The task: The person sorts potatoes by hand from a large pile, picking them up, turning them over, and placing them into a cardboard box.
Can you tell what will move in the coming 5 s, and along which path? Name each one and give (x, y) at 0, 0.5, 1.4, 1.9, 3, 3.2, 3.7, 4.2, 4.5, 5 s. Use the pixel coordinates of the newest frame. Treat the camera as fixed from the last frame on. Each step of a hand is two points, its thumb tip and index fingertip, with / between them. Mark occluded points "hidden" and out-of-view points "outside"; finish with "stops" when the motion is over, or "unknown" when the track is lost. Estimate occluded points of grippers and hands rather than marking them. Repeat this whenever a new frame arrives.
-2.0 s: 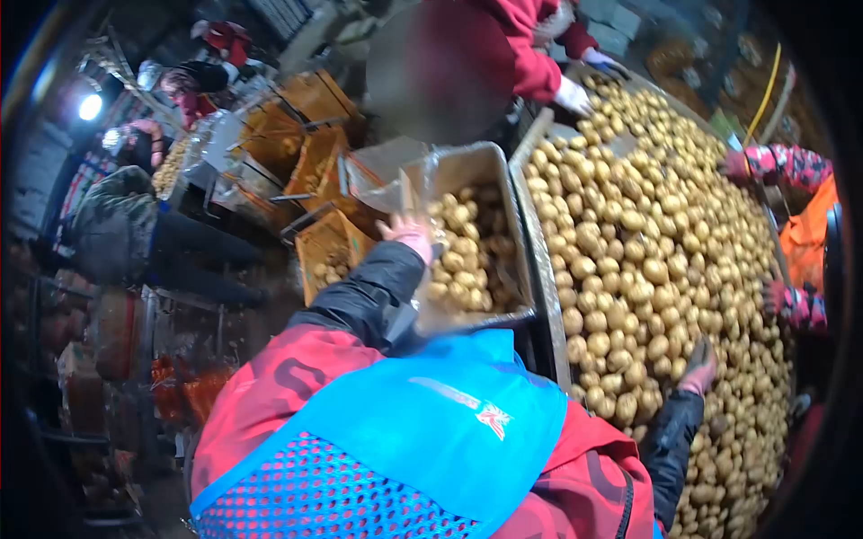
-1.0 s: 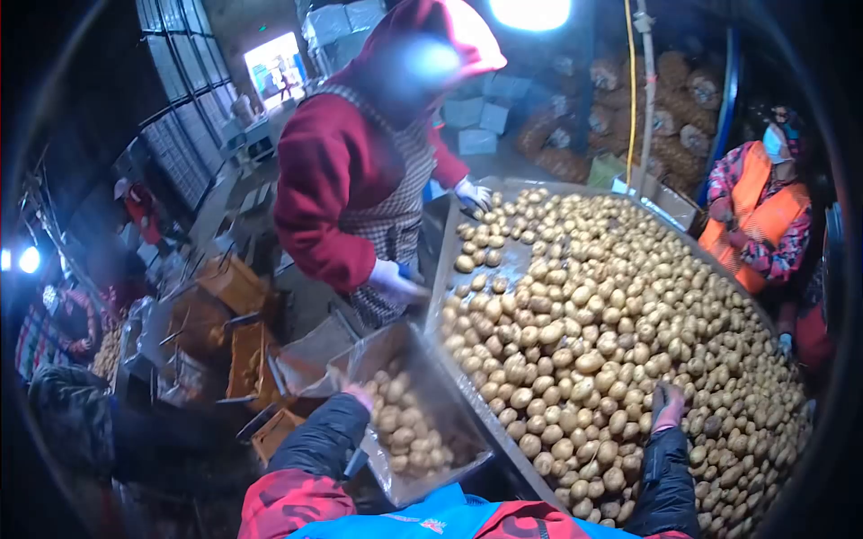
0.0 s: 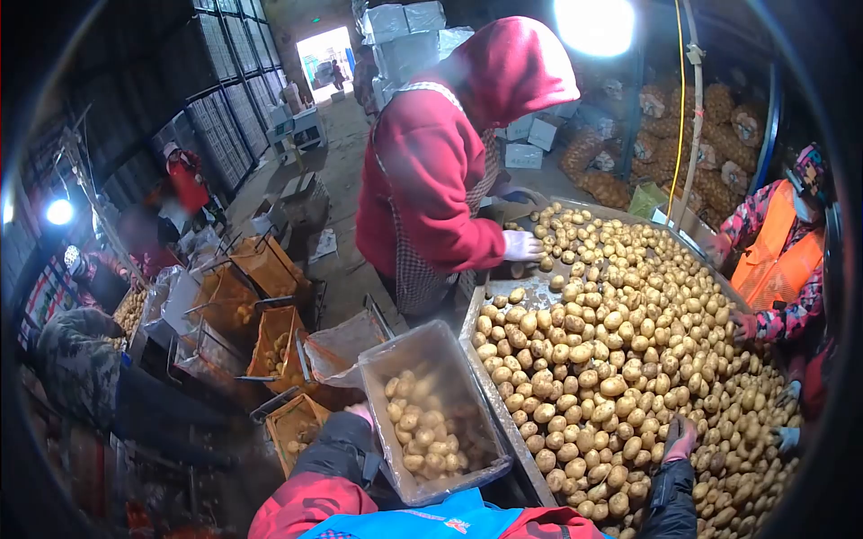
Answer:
left hand: (370, 420)/(366, 416) (353, 439)/(364, 442) (497, 421)/(504, 396) (553, 419)/(562, 393) (551, 417)/(560, 394) (551, 418)/(561, 395) (551, 418)/(560, 394) (551, 416)/(560, 393) (558, 420)/(570, 398) (585, 447)/(590, 464)
right hand: (677, 422)/(678, 417) (675, 419)/(676, 414) (644, 471)/(669, 445) (616, 417)/(631, 384) (681, 355)/(695, 348) (648, 361)/(663, 349) (650, 382)/(664, 361) (656, 401)/(665, 376) (638, 426)/(653, 399) (662, 407)/(676, 393)

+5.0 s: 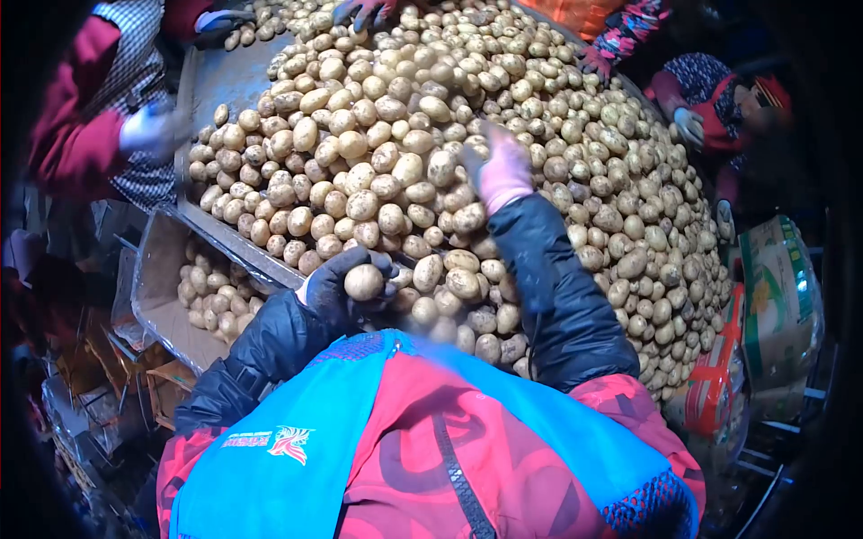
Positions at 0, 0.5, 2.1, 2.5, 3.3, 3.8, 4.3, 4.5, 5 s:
round pale potato: (364, 282) (359, 288) (196, 300) hidden hidden hidden hidden hidden hidden
left hand: (358, 247)/(382, 264) (359, 243)/(393, 250) (200, 314)/(189, 297) (264, 339)/(271, 319) (243, 298)/(232, 282) (344, 245)/(348, 196) (390, 260)/(393, 208) (383, 264)/(374, 200) (348, 251)/(324, 210)
right hand: (456, 147)/(471, 123) (399, 152)/(407, 131) (407, 283)/(406, 242) (429, 299)/(430, 264) (429, 297)/(431, 264) (420, 308)/(430, 270) (425, 210)/(446, 193) (386, 236)/(380, 209) (456, 173)/(469, 144)

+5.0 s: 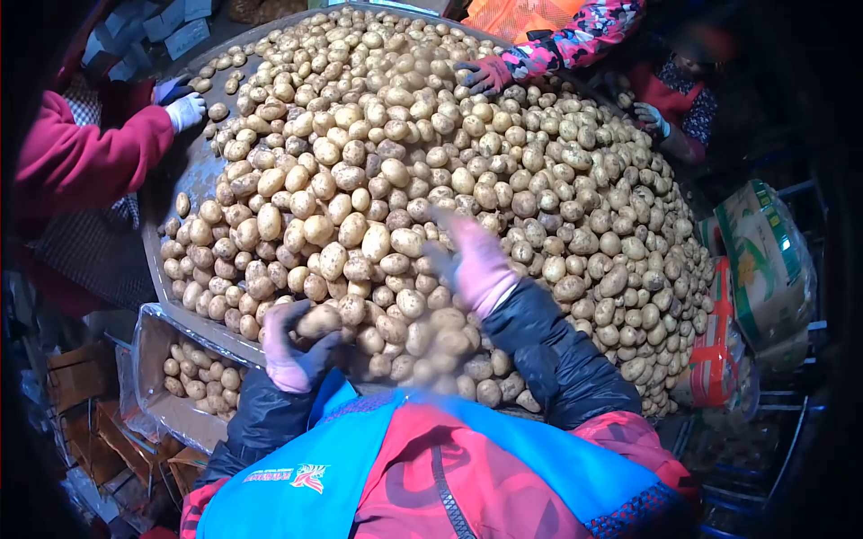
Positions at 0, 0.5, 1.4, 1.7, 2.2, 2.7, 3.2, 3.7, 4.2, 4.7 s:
oval yellow-brown potato: (320, 322) (310, 322) (246, 345) hidden hidden hidden hidden hidden hidden hidden
left hand: (338, 339)/(306, 306) (326, 338)/(297, 304) (264, 350)/(226, 340) (221, 363)/(193, 351) (260, 198)/(267, 184) (273, 220)/(281, 203) (349, 218)/(345, 190) (318, 184)/(333, 165) (365, 208)/(359, 185) (251, 374)/(259, 347)
right hand: (426, 244)/(433, 209) (399, 129)/(407, 108) (441, 150)/(440, 139) (447, 208)/(452, 183) (430, 266)/(431, 223) (429, 264)/(433, 220) (457, 258)/(461, 224) (455, 248)/(452, 217) stops

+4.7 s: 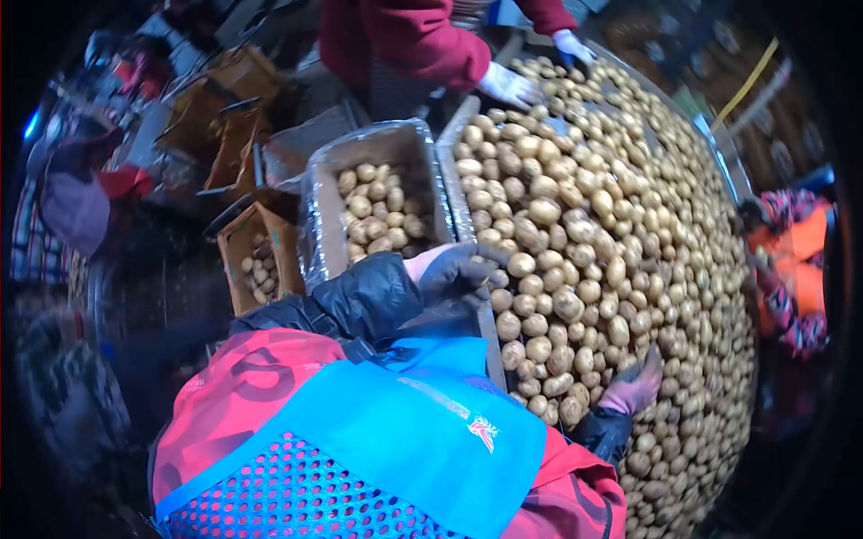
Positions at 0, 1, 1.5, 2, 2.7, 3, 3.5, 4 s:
small oblong potato: (480, 263) (427, 367) (265, 345) hidden hidden hidden hidden hidden
left hand: (494, 273)/(507, 265) (418, 362)/(441, 336) (243, 336)/(265, 323) (305, 313)/(295, 294) (559, 301)/(589, 287) (536, 283)/(566, 260) (537, 281)/(563, 251) (539, 283)/(564, 250)
right hand: (639, 362)/(653, 348) (512, 370)/(526, 337) (543, 361)/(555, 333) (540, 397)/(559, 370) (558, 423)/(586, 403) (584, 391)/(626, 369) (601, 256)/(625, 227) (661, 278)/(688, 270)

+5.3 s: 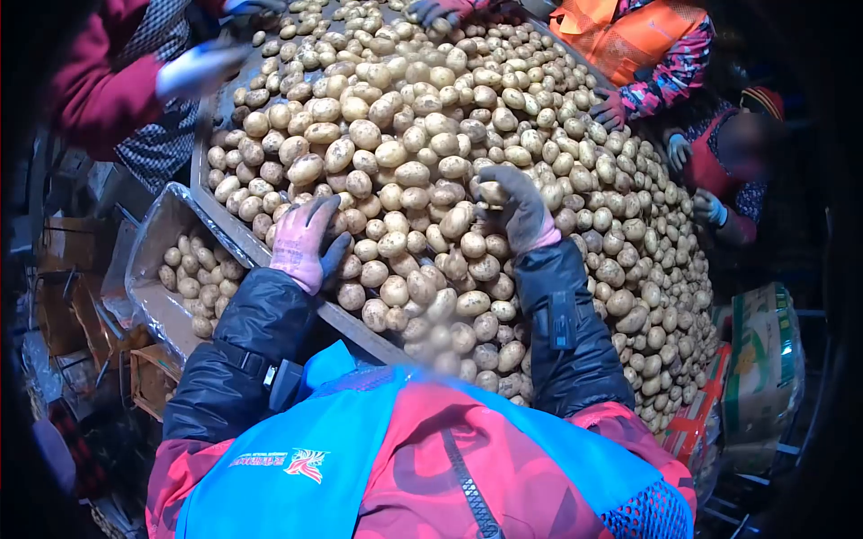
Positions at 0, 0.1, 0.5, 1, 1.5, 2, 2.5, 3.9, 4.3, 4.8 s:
handful of small potatoes: (494, 193) (483, 204) (436, 253) (378, 315) (388, 322) (391, 330) (391, 331) (390, 326) (397, 324) (371, 304)
right hand: (486, 180)/(476, 173) (464, 161)/(460, 157) (428, 169)/(439, 154) (432, 255)/(435, 216) (482, 147)/(494, 135) (488, 178)/(492, 170) (482, 189)/(492, 169) (488, 216)/(487, 206) (477, 208)/(475, 197) (394, 334)/(394, 296)

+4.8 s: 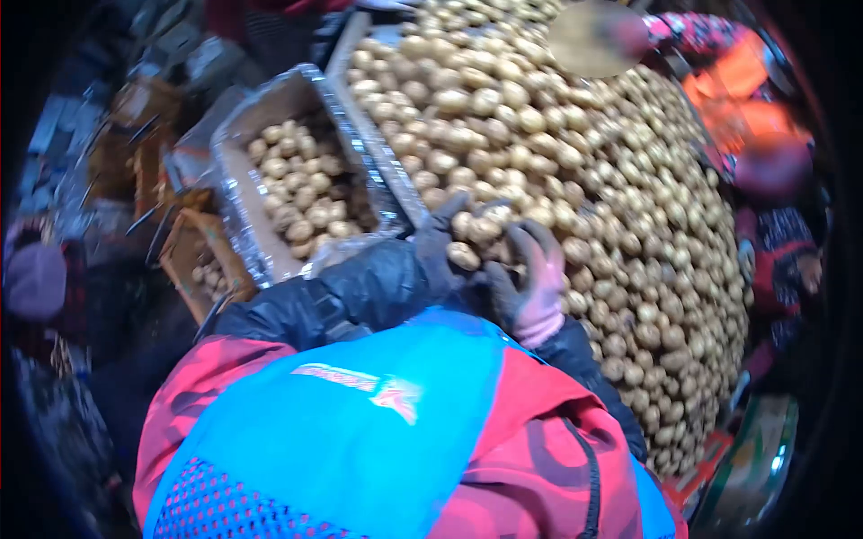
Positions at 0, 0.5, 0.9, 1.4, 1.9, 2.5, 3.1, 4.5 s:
handful of small potatoes: (480, 234) (335, 239) (235, 256) (169, 190) hidden hidden hidden hidden
left hand: (460, 192)/(507, 209) (292, 214)/(339, 198) (198, 256)/(221, 228) (143, 203)/(160, 180) (251, 141)/(238, 121) (511, 258)/(553, 213) (567, 106)/(588, 77) (278, 275)/(241, 246)
right hand: (496, 267)/(514, 230) (486, 249)/(498, 220) (488, 247)/(496, 223) (487, 248)/(498, 223) (511, 275)/(542, 236) (521, 254)/(555, 198) (576, 119)/(595, 92) (560, 226)/(581, 194)

